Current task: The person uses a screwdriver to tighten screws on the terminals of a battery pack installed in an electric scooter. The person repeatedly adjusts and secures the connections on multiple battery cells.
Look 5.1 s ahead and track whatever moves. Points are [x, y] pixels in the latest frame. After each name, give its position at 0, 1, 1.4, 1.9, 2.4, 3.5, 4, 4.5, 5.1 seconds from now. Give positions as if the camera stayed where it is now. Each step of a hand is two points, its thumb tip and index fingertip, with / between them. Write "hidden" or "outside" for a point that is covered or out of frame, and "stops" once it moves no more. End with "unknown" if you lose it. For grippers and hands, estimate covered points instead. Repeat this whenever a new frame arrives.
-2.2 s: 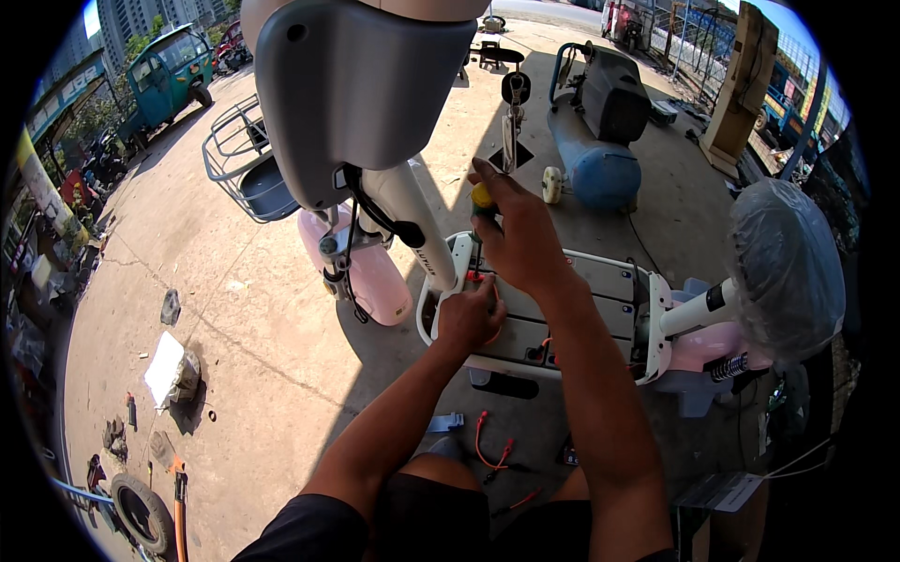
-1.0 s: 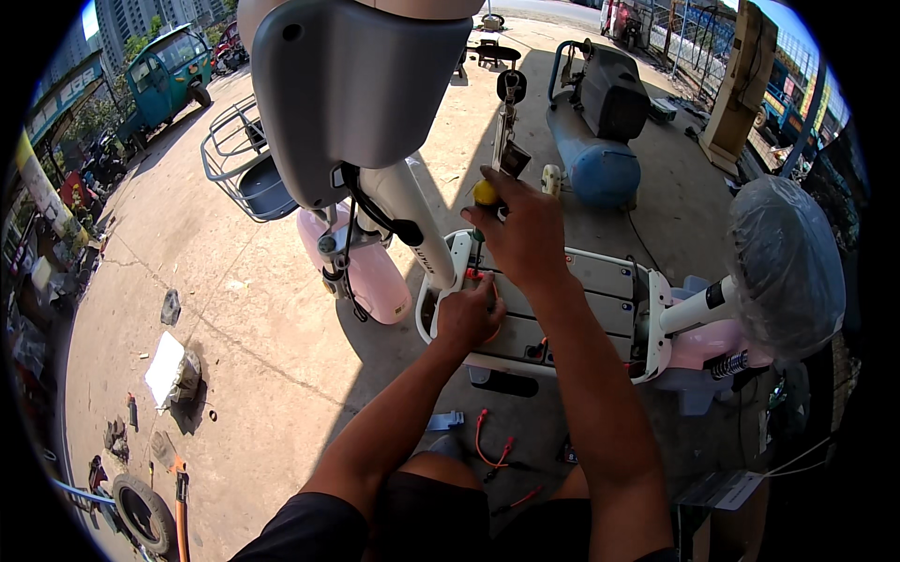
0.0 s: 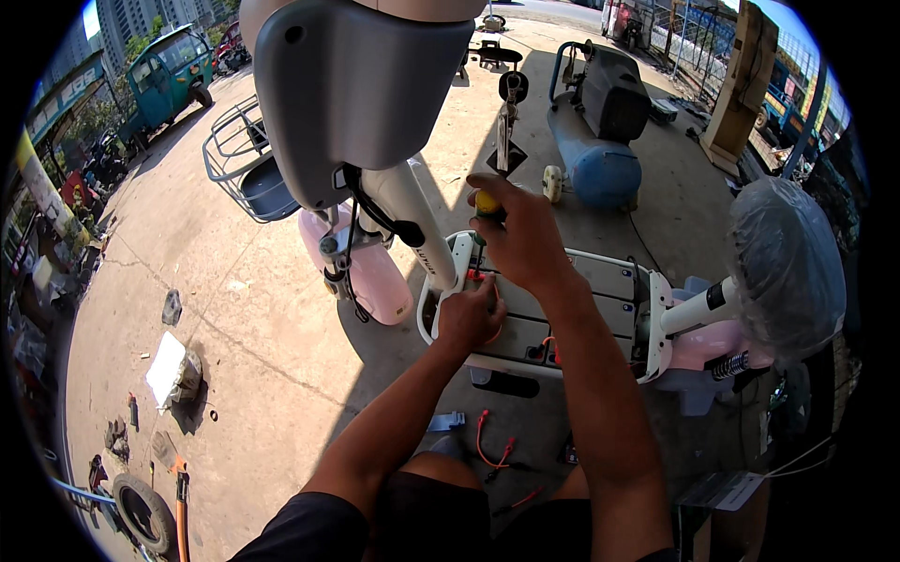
long orange battery cable with red and black caps: [499, 333] hidden hidden hidden hidden hidden [507, 317] stops
left hand: [500, 305]/[491, 275] [501, 305]/[492, 277] [500, 304]/[492, 276] [502, 304]/[492, 276] [502, 304]/[489, 277] [506, 304]/[491, 277] [508, 307]/[491, 280] [508, 311]/[493, 297] [507, 307]/[492, 281]
right hand: [469, 223]/[472, 180] [477, 226]/[482, 187] [479, 227]/[486, 186] [481, 222]/[481, 185] [480, 222]/[480, 183] [468, 223]/[475, 186] [451, 191]/[465, 209] [458, 180]/[466, 202] [460, 177]/[465, 199]

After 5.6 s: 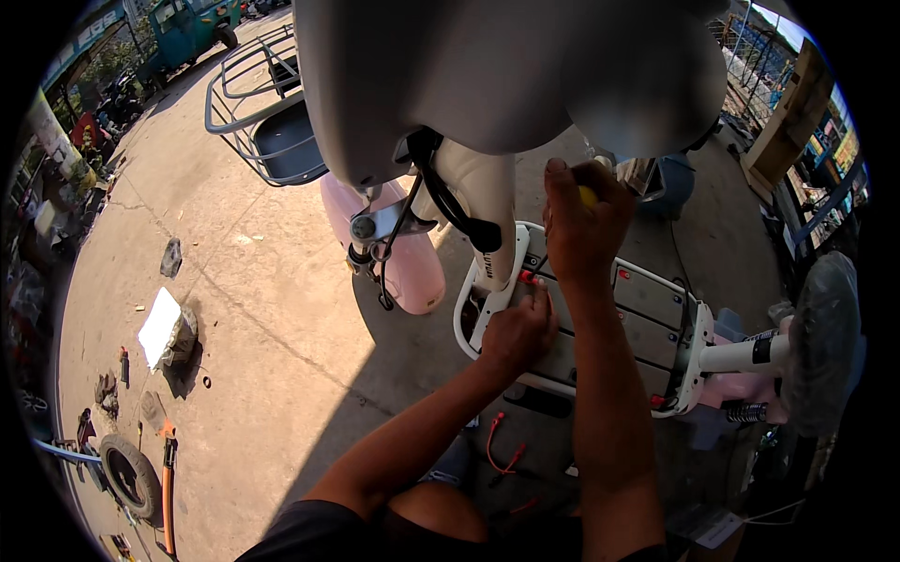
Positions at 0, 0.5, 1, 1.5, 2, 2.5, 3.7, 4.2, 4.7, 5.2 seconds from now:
left hand: [552, 316]/[539, 281] [555, 310]/[549, 274] [597, 255]/[567, 217] [589, 240]/[574, 234] [575, 236]/[572, 224] [578, 239]/[564, 231] [578, 244]/[561, 227] [575, 244]/[559, 213] [578, 247]/[563, 212] [572, 238]/[558, 213]
right hand: [551, 165]/[551, 193] [551, 171]/[550, 197] [559, 179]/[565, 202] [561, 168]/[563, 210] [548, 163]/[544, 195] [550, 161]/[545, 195] [554, 160]/[547, 197] [556, 163]/[549, 197] [556, 163]/[550, 196] [532, 179]/[536, 211]

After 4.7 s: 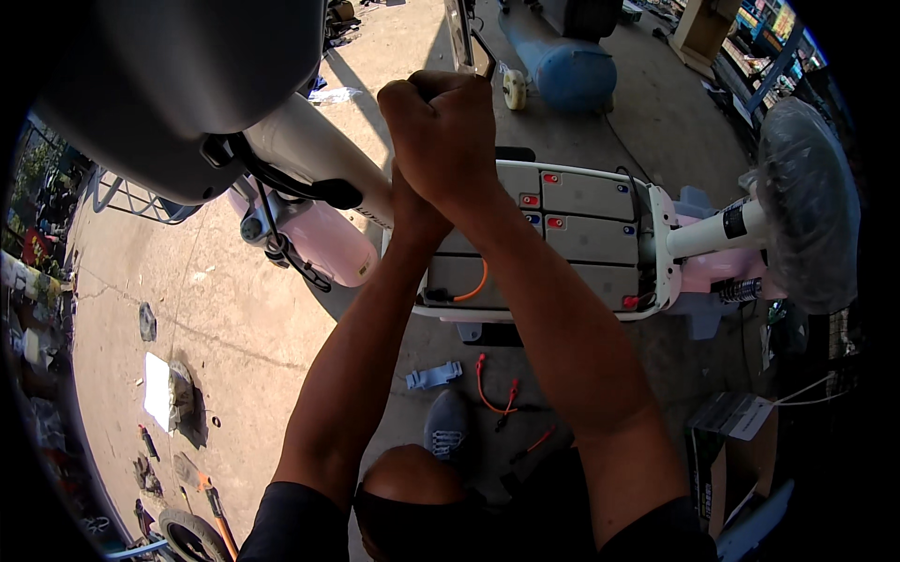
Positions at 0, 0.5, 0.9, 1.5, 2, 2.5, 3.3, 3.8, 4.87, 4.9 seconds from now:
right hand: [396, 91]/[408, 126] [375, 118]/[398, 148] [393, 101]/[404, 138] [395, 103]/[405, 140] [394, 104]/[404, 138] [394, 100]/[405, 135] [393, 97]/[406, 133] stops

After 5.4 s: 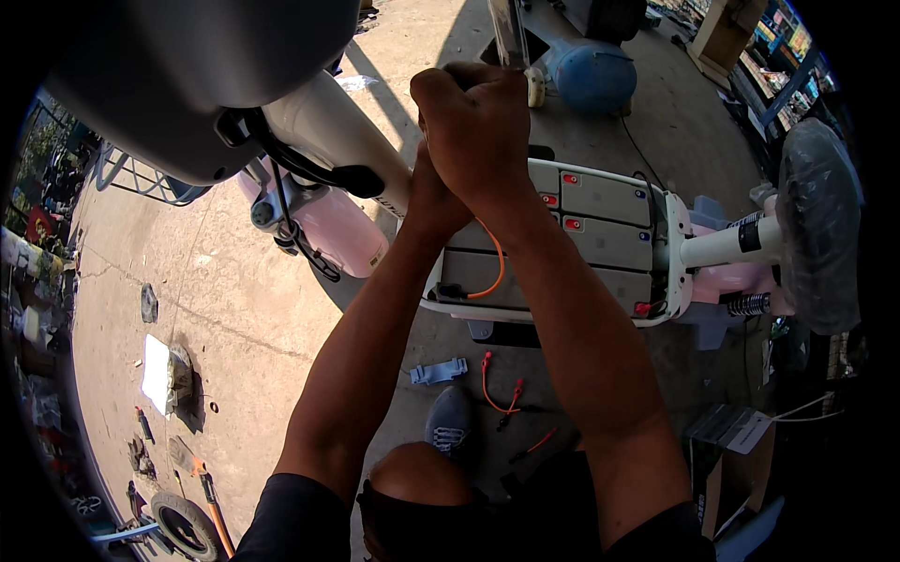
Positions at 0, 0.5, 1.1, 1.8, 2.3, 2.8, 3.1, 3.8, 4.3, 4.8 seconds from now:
green and yellow screwdriver: hidden hidden hidden hidden hidden hidden hidden hidden [501, 212] [392, 409]
left hand: [505, 168]/[482, 128] [505, 168]/[483, 129] [505, 168]/[485, 132] [504, 169]/[481, 134] [505, 168]/[481, 132] [507, 168]/[481, 129] [506, 167]/[481, 129] [505, 168]/[479, 136] [537, 226]/[514, 209] [415, 410]/[404, 429]
right hand: [425, 83]/[435, 121] [425, 84]/[436, 120] [429, 82]/[437, 120] [428, 86]/[439, 123] [429, 83]/[434, 120] [429, 84]/[438, 120] [429, 82]/[438, 120] [420, 102]/[422, 132] [477, 143]/[473, 185] [474, 205]/[466, 196]

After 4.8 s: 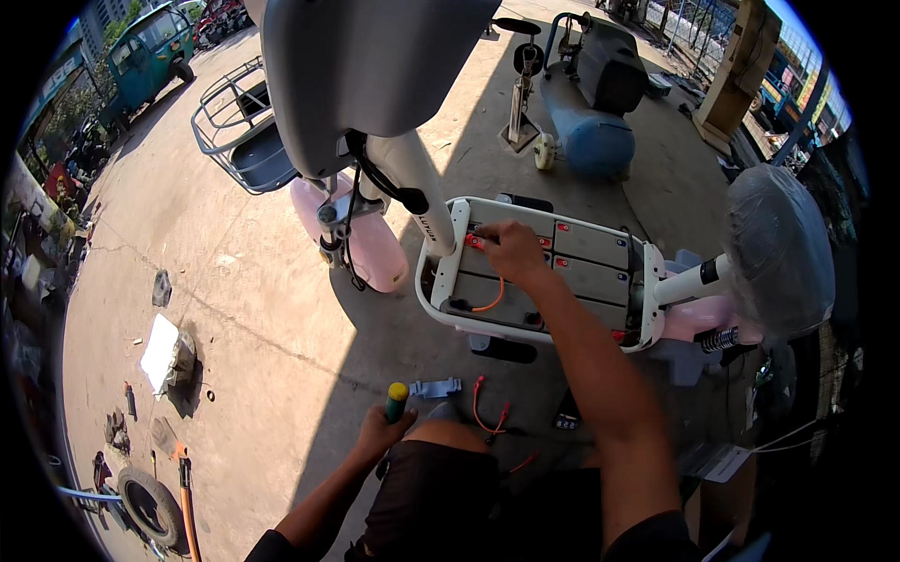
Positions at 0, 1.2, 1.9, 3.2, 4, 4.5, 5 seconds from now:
green and yellow screwdriver: [394, 409] [378, 452] [388, 454] [388, 454] [382, 456] hidden hidden
left hand: [414, 412]/[401, 430] [398, 453]/[380, 469] [406, 463]/[389, 470] [405, 462]/[392, 467] [394, 465]/[387, 471] unknown
right hand: [486, 241]/[481, 234] [484, 240]/[483, 236] [486, 244]/[484, 238] [489, 245]/[490, 236] [479, 239]/[484, 234] [469, 232]/[491, 231] [468, 234]/[497, 231]

